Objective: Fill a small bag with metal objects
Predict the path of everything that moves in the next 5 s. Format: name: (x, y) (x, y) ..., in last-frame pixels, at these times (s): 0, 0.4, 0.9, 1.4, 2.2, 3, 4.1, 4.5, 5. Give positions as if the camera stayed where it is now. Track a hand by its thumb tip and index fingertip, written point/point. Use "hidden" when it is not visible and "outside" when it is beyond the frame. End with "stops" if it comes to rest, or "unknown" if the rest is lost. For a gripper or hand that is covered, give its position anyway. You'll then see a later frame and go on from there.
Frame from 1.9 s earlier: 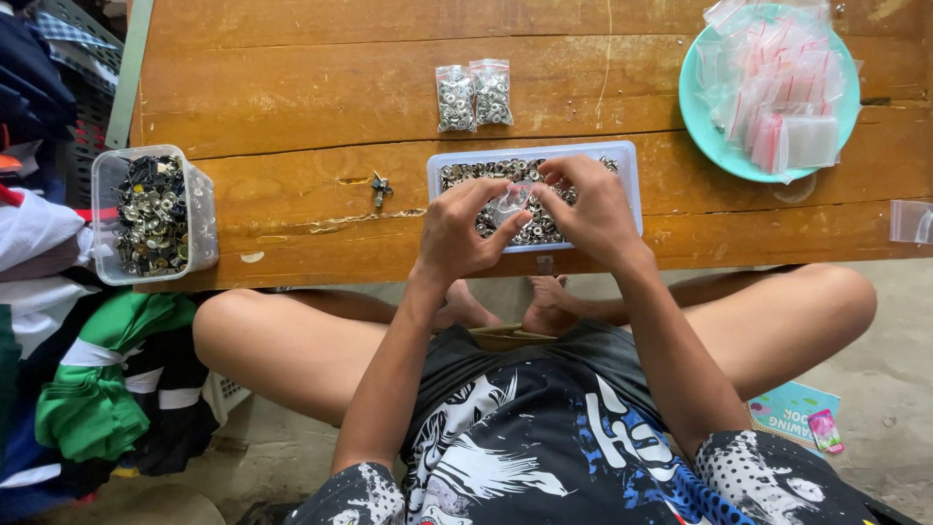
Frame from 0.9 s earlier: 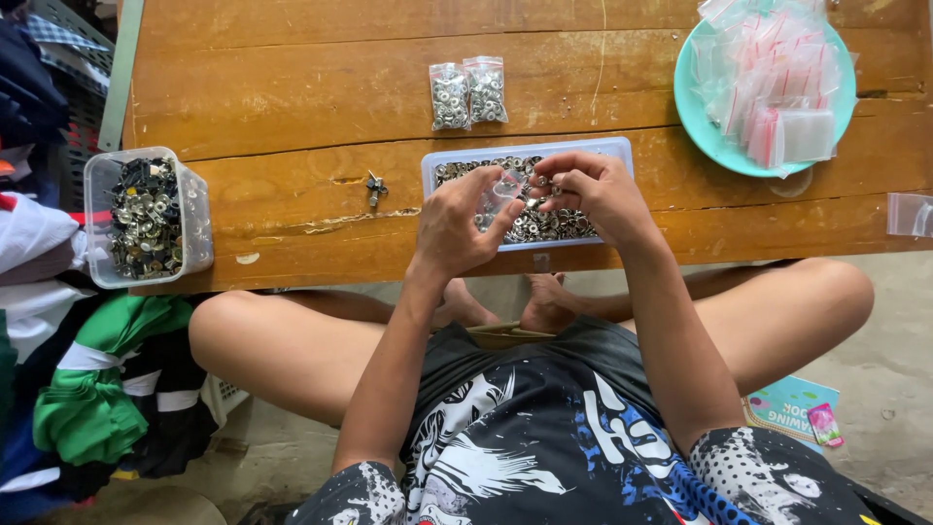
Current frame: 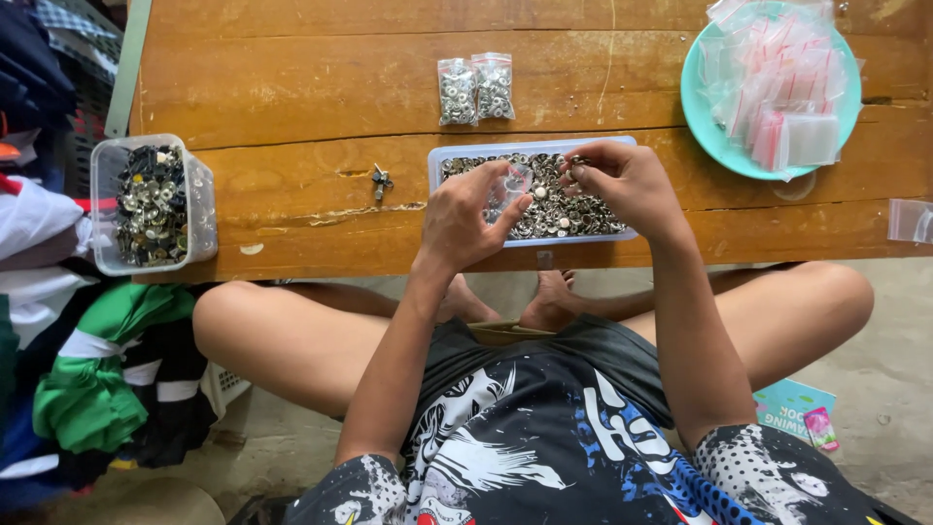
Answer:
right hand: (574, 171)/(566, 156) (565, 176)/(559, 154) (573, 168)/(562, 156) (570, 185)/(538, 172) (547, 181)/(533, 173) (589, 198)/(582, 196) (574, 171)/(569, 160) (569, 175)/(566, 165) (568, 185)/(555, 168)

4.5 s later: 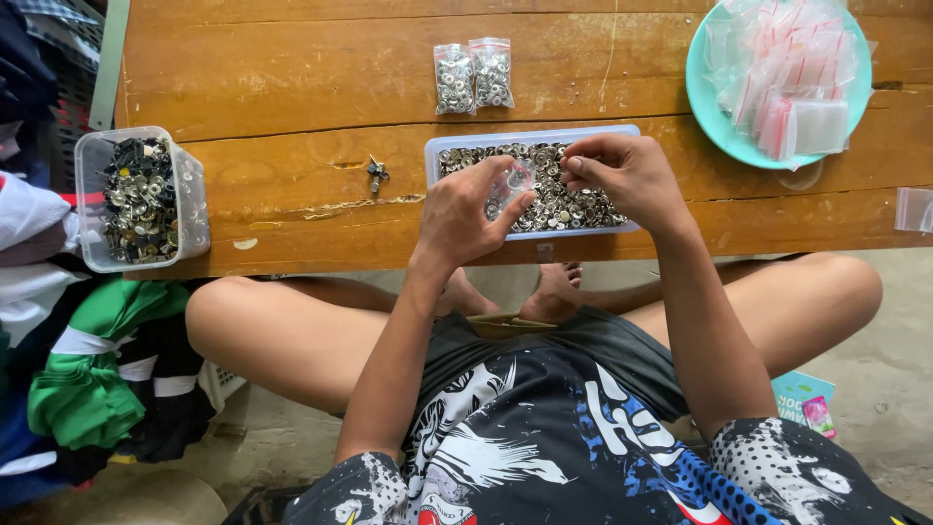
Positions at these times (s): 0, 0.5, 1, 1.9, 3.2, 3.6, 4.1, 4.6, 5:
small clear zip bag: (510, 185) (513, 186) (515, 193) (508, 193) (500, 185) (507, 186) (511, 178) (494, 181) (445, 158)
left hand: (530, 197)/(518, 169) (533, 199)/(519, 170) (536, 208)/(528, 176) (533, 200)/(521, 171) (523, 202)/(514, 186) (532, 204)/(531, 181) (534, 204)/(535, 182) (533, 196)/(510, 163) (465, 158)/(459, 127)
right hand: (570, 161)/(567, 151) (569, 171)/(556, 154) (585, 184)/(546, 155) (550, 165)/(525, 163) (525, 176)/(510, 178) (529, 177)/(515, 174) (538, 164)/(529, 166) (520, 190)/(512, 182) (505, 178)/(493, 169)

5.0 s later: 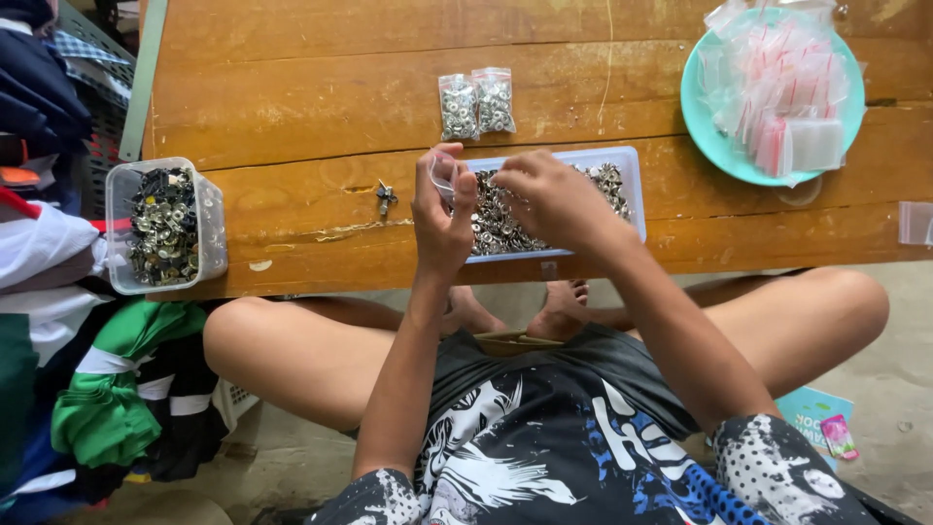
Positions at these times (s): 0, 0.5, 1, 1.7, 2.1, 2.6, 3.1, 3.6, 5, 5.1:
small clear zip bag: (446, 178) (471, 189) (492, 196) (501, 202) (511, 215) (517, 214) (511, 211) (497, 195) stops
left hand: (465, 178)/(459, 149) (505, 196)/(483, 156) (527, 210)/(505, 165) (537, 222)/(521, 177) (542, 232)/(528, 203) (541, 233)/(522, 204) (539, 225)/(524, 202) (532, 208)/(501, 180) stops
right hand: (506, 196)/(494, 187) (558, 204)/(545, 201) (554, 212)/(551, 191) (553, 193)/(542, 184) (577, 196)/(547, 181) (550, 208)/(529, 190) (545, 182)/(529, 171) (566, 201)/(574, 170) (569, 188)/(558, 170) (570, 183)/(559, 169)

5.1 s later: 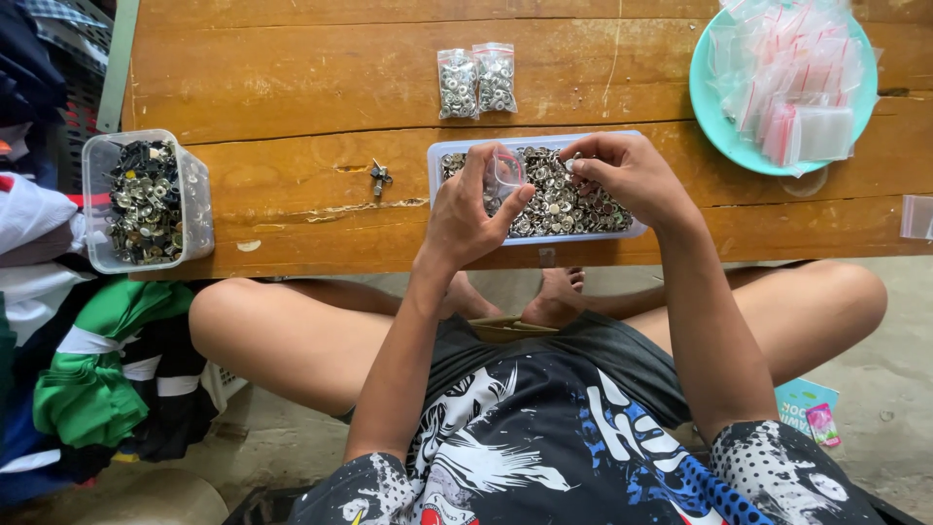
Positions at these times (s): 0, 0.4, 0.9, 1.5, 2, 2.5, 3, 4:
small clear zip bag: (503, 176) (503, 177) (507, 179) (522, 190) (521, 191) (520, 189) (497, 172) (506, 178)
left hand: (532, 193)/(508, 157) (532, 194)/(510, 159) (535, 195)/(515, 161) (540, 205)/(526, 178) (540, 202)/(525, 178) (541, 201)/(525, 177) (523, 182)/(500, 159) (531, 189)/(512, 164)
right hand: (575, 166)/(564, 152) (571, 149)/(566, 151) (566, 156)/(560, 159) (588, 172)/(544, 153) (550, 175)/(528, 164) (548, 174)/(536, 152) (551, 200)/(553, 169) (559, 179)/(551, 158)

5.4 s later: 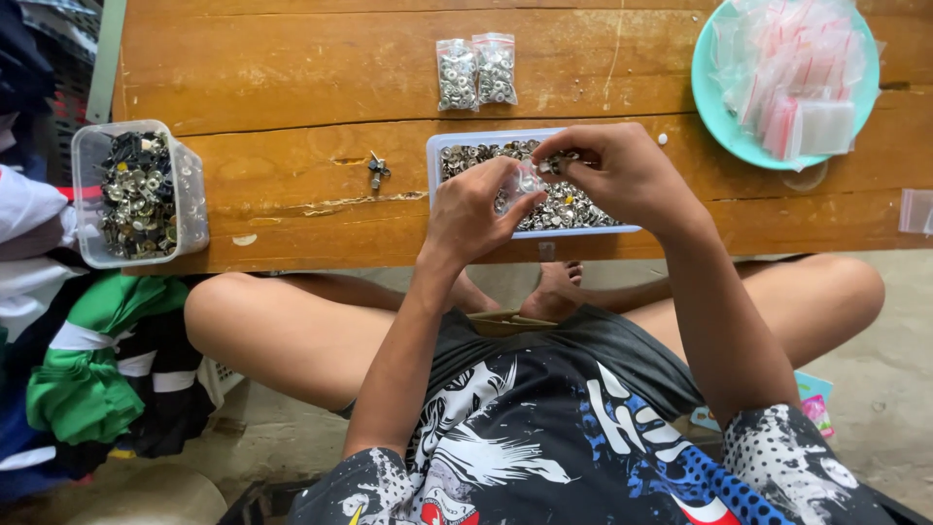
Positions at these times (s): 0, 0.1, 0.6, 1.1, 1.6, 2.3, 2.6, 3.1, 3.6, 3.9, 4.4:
filled zip bag of metal snaps: (456, 76) (456, 76) (456, 76) (456, 76) (456, 76) (451, 50) (451, 41) (461, 45) stops
filled zip bag of metal snaps: (496, 70) (496, 70) (496, 70) (496, 70) (493, 42) stops
right hand: (568, 169)/(539, 154) (553, 169)/(532, 156) (549, 167)/(527, 168) (528, 110)/(526, 109) (504, 90)/(513, 105) (469, 101)/(474, 113) (461, 94)/(446, 94) (565, 183)/(566, 167) (571, 165)/(564, 154) (581, 160)/(567, 150) (582, 148)/(573, 140)

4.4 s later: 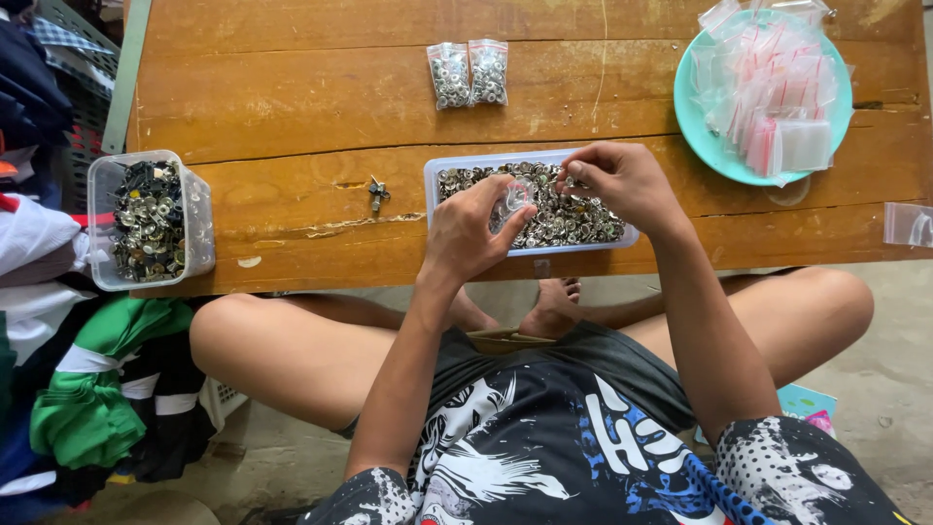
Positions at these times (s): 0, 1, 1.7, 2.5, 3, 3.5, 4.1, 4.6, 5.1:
small clear zip bag: (512, 201) (514, 212) (512, 210) (494, 182) (489, 180) (489, 179) (476, 178) (480, 183) (480, 187)
left hand: (528, 210)/(517, 188) (533, 224)/(518, 206) (535, 221)/(519, 197) (509, 197)/(498, 167) (503, 188)/(495, 173) (508, 191)/(496, 180) (489, 175)/(485, 170) (503, 182)/(492, 158) (498, 185)/(496, 179)
right hand: (569, 168)/(560, 160) (532, 199)/(520, 185) (530, 193)/(521, 190) (553, 148)/(552, 145) (582, 212)/(582, 212) (572, 211)/(576, 207) (654, 177)/(650, 163) (668, 179)/(666, 174) (597, 186)/(591, 169)

